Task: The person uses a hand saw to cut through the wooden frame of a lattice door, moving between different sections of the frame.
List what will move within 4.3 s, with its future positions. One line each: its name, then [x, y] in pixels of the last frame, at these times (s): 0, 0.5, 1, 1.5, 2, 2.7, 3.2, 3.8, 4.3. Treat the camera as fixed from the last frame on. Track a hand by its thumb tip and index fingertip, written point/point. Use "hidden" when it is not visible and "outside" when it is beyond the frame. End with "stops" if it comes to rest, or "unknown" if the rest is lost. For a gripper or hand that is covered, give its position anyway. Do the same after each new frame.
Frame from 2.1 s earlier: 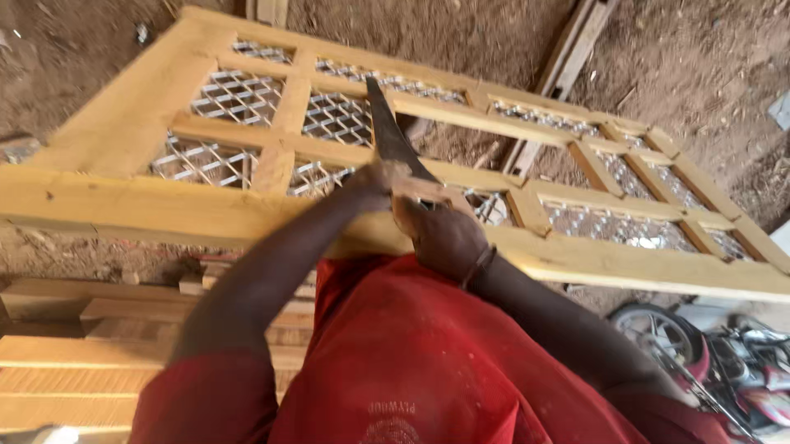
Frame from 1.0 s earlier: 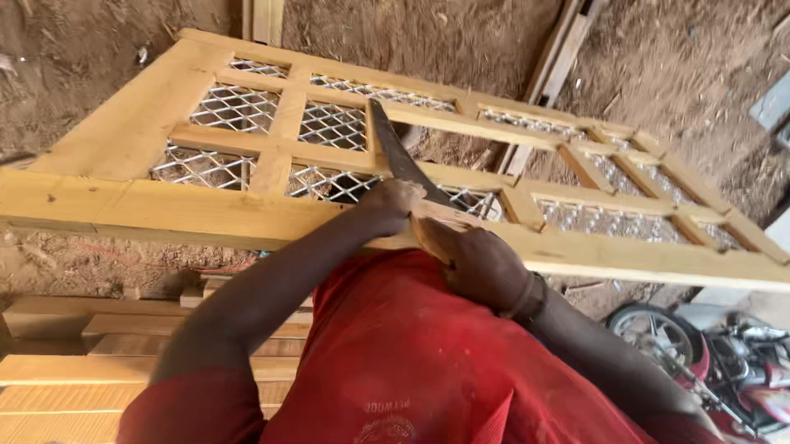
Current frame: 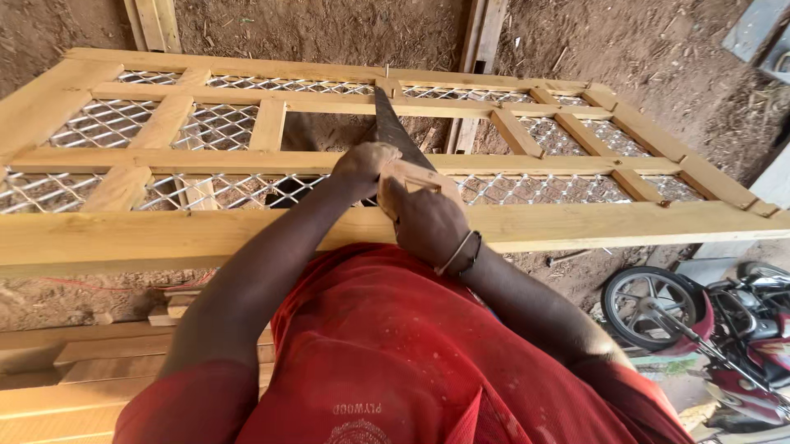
hand saw with wooden handle: [405, 148] [424, 146] [419, 158] [424, 182] [430, 198] [440, 218] [444, 164] [421, 110] [403, 125]
wooden lattice door with metal mesh: [383, 154] [383, 154] [383, 154] [383, 154] [383, 154] [383, 154] [412, 171] [362, 147] [346, 144]
left hand: [397, 180]/[395, 156] [416, 194]/[417, 169] [412, 204]/[413, 182] [402, 217]/[397, 200] [414, 218]/[418, 200] [424, 227]/[422, 190] [358, 205]/[345, 177] [236, 121]/[222, 118] [218, 102]/[214, 97]
right hand: [402, 219]/[390, 191] [435, 247]/[421, 195] [423, 250]/[412, 209] [399, 257]/[397, 239] [409, 264]/[408, 260] [427, 283]/[426, 278] [456, 231]/[449, 207] [459, 174]/[443, 140] [468, 172]/[451, 131]

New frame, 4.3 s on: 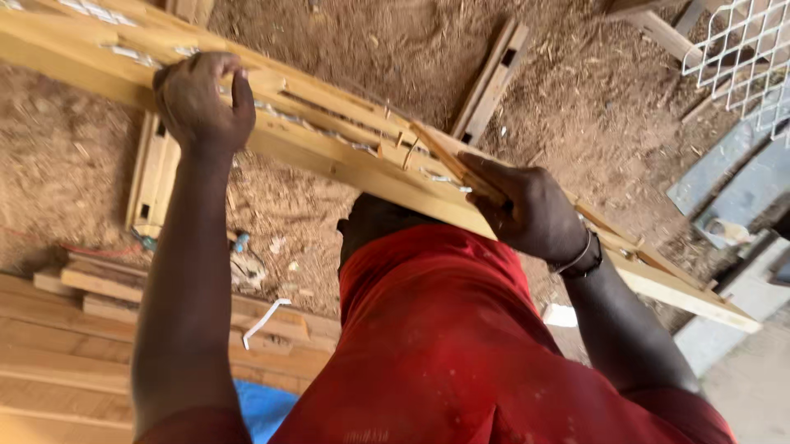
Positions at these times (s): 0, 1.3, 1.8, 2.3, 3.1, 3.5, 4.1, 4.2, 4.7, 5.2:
hand saw with wooden handle: [422, 133] [406, 132] [415, 139] [436, 100] [439, 117] [443, 115] [435, 106] [450, 112] [456, 110] [460, 122]
wooden lattice door with metal mesh: [352, 146] [304, 151] [359, 136] [508, 33] stops
left hand: [233, 69]/[230, 62] [174, 61]/[166, 68] [378, 171]/[333, 98] [467, 147]/[451, 122] [467, 144]/[456, 144] [477, 153]/[454, 140] [491, 160]/[465, 145] [497, 157]/[475, 139] [511, 162]/[486, 145] [531, 163]/[508, 136]
right hand: [474, 193]/[467, 150] [497, 206]/[489, 164] [499, 203]/[469, 159] [574, 178]/[522, 129] [604, 194]/[550, 148] [615, 191]/[555, 138] [614, 195]/[558, 145] [644, 189]/[585, 139] [630, 183]/[559, 129] [590, 179]/[540, 137]

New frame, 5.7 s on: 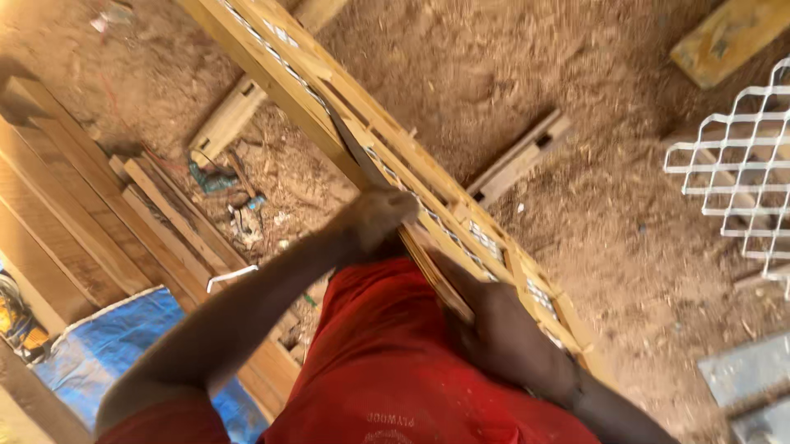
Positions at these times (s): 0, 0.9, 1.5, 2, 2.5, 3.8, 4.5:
hand saw with wooden handle: [380, 187] [421, 170] [406, 188] [406, 182] [410, 205] [432, 165] [429, 193]
left hand: [399, 224]/[407, 219] [455, 228]/[447, 194] [431, 221]/[433, 210] [429, 226]/[421, 212] [422, 211]/[427, 203] [430, 191]/[436, 189] [419, 216]/[421, 215]
right hand: [450, 312]/[429, 250] [497, 311]/[483, 247] [469, 287]/[449, 230] [458, 271]/[444, 222] [454, 267]/[444, 215] [454, 251]/[450, 211] [436, 245]/[436, 215]

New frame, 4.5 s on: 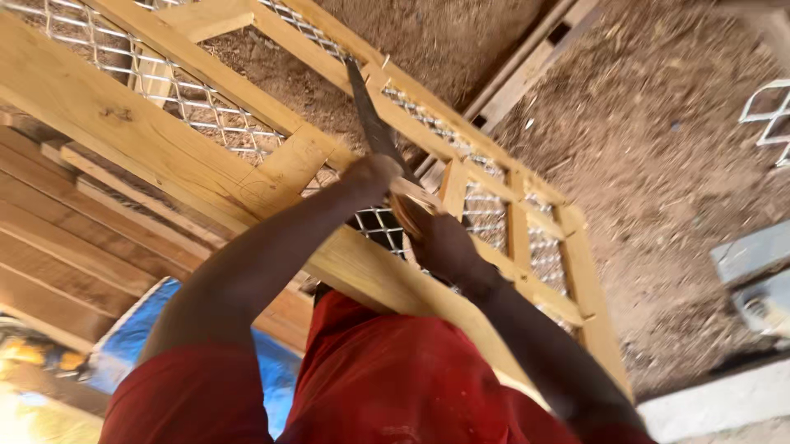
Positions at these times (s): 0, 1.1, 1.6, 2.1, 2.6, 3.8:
hand saw with wooden handle: [388, 153] [385, 147] [364, 127] [380, 150] [388, 130] [372, 142]
left hand: [383, 177]/[385, 173] [398, 162]/[397, 166] [390, 171]/[389, 168] [390, 161]/[386, 165] [395, 154]/[392, 156] [377, 171]/[379, 165]
right hand: [406, 226]/[400, 189] [419, 230]/[408, 189] [418, 223]/[419, 201] [407, 227]/[395, 186] [411, 220]/[402, 180] [387, 211]/[377, 169]

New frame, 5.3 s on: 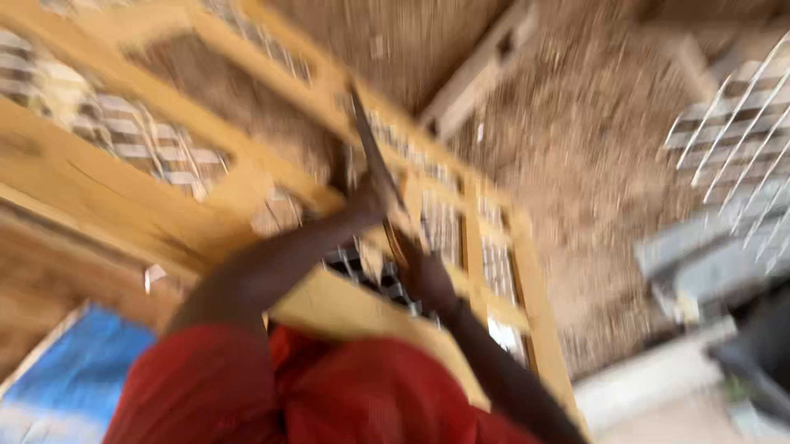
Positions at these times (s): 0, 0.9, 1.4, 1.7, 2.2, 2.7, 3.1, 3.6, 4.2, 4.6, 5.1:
hand saw with wooden handle: [383, 179] [411, 215] [443, 271] [487, 280] [445, 209] [431, 234] [344, 209] [355, 259] [368, 237] [382, 228] [352, 241]
wooden lattice door with metal mesh: [296, 166] [199, 177] [303, 224] [285, 206] [175, 45] [217, 94] [172, 115] [242, 157] [261, 154] [257, 158] [250, 183]
left hand: [389, 182]/[386, 183] [281, 188]/[280, 172] [339, 200]/[331, 176] [341, 192]/[329, 167] [228, 66]/[207, 14] [331, 156]/[294, 102] [304, 163]/[264, 128] [273, 179]/[238, 157] [268, 192]/[242, 169] [333, 203]/[310, 176] [385, 268]/[333, 229]
right hand: [401, 263]/[401, 236] [386, 261]/[403, 246] [401, 345]/[435, 317] [439, 353]/[475, 328] [429, 306]/[458, 272] [435, 309]/[448, 276] [395, 303]/[401, 254] [442, 340]/[415, 284] [448, 325]/[426, 272] [467, 321]/[444, 270] [455, 320]/[422, 269]

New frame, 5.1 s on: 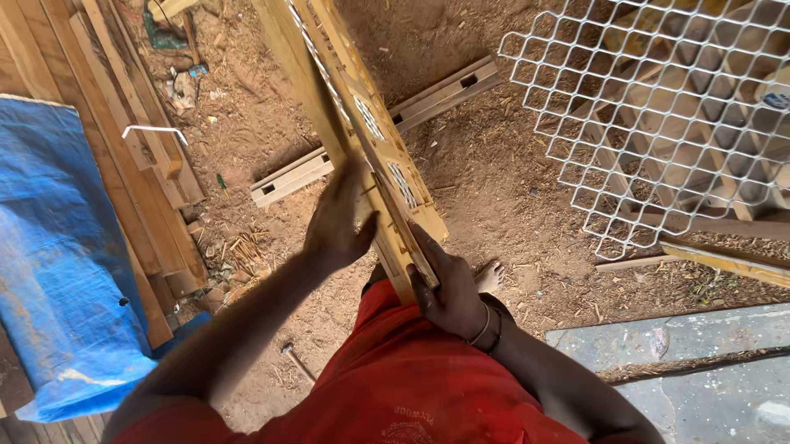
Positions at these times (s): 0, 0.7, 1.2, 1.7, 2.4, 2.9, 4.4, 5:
hand saw with wooden handle: [373, 173] [386, 169] [386, 177] [388, 175] [398, 190] [389, 172] [393, 167] [385, 182]
wooden lattice door with metal mesh: [336, 84] [359, 106] [347, 119] [362, 127] [370, 130] [368, 142] stops
left hand: [378, 210]/[356, 159] [368, 175]/[363, 162] [347, 145]/[343, 139] [351, 148]/[351, 143] [334, 126]/[337, 125] [331, 125]/[334, 125] [333, 118]/[337, 119] [322, 114]/[332, 115]
right hand: [417, 268]/[414, 219] [421, 253]/[423, 217] [423, 253]/[428, 223] [421, 253]/[423, 221] [444, 283]/[439, 247] [422, 254]/[423, 219] [429, 248]/[429, 222] [427, 265]/[426, 239]

